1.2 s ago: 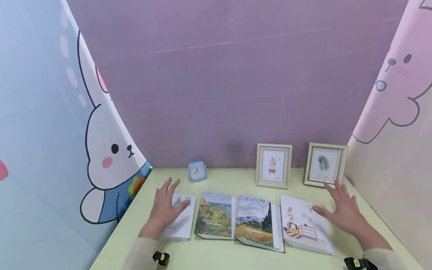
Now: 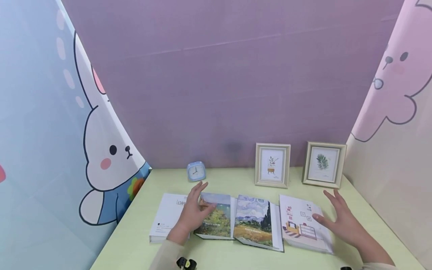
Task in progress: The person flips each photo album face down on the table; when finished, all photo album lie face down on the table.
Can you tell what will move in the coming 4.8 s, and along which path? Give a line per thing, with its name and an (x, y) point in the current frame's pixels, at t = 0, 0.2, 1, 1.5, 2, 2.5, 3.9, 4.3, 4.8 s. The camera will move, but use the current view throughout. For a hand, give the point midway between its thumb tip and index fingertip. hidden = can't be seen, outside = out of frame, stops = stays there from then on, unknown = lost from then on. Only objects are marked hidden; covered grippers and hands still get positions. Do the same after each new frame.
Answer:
white and peach photo album with furniture drawing: (305, 223) (305, 223) (305, 223) (305, 223) (305, 223) (305, 223) (301, 222) (300, 221) (297, 219)
left hand: (211, 194) (216, 195) (241, 203) (256, 207) (267, 212) (273, 214) (283, 220) (283, 217) (283, 214)
right hand: (320, 203) (318, 206) (315, 214) (314, 221) (314, 224) (314, 225) (310, 225) (308, 224) (303, 222)

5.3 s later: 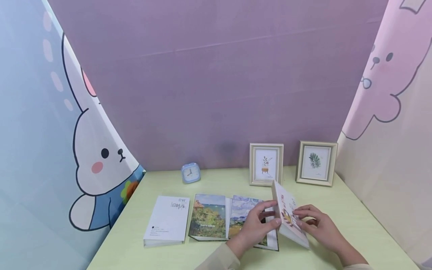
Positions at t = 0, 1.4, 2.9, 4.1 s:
white and peach photo album with furniture drawing: (289, 214) (288, 211) (296, 210) (298, 213)
left hand: (278, 212) (283, 212) (291, 218) (292, 225)
right hand: (294, 219) (294, 210) (307, 205) (310, 208)

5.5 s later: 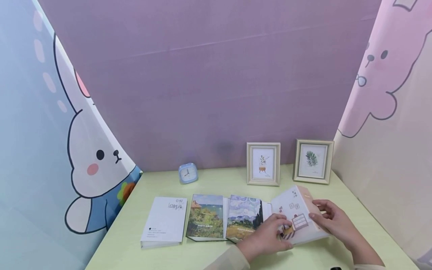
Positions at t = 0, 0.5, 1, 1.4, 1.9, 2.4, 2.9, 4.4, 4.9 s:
left hand: (292, 236) (292, 237) (291, 239) (291, 239) (289, 237) (290, 236) (284, 227) (238, 220) (231, 219)
right hand: (311, 209) (312, 211) (314, 214) (314, 216) (314, 218) (314, 215) (312, 209) (270, 214) (260, 221)

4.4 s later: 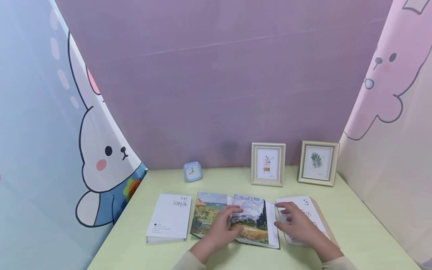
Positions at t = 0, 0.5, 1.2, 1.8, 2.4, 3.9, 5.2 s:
left hand: (242, 219) (235, 218) (234, 220) (234, 223) (235, 225) (235, 216) (235, 214)
right hand: (273, 214) (263, 220) (262, 227) (261, 228) (261, 228) (260, 226) (254, 225)

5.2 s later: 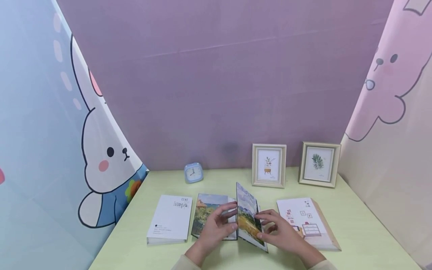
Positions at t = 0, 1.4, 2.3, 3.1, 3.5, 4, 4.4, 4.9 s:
left hand: (235, 215) (245, 223) (246, 224) (245, 224) (244, 224) (244, 224) (246, 229) (250, 231)
right hand: (255, 226) (256, 218) (259, 216) (260, 215) (258, 219) (259, 220) (264, 214) (271, 212)

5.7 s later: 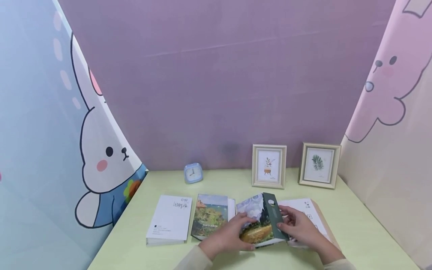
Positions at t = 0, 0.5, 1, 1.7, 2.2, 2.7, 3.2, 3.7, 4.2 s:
left hand: (255, 235) (255, 236) (254, 236) (252, 237) (251, 236) (250, 233) (236, 222) (215, 214) (204, 212)
right hand: (276, 216) (276, 219) (274, 224) (272, 229) (271, 229) (271, 228) (263, 221) (252, 218) (241, 216)

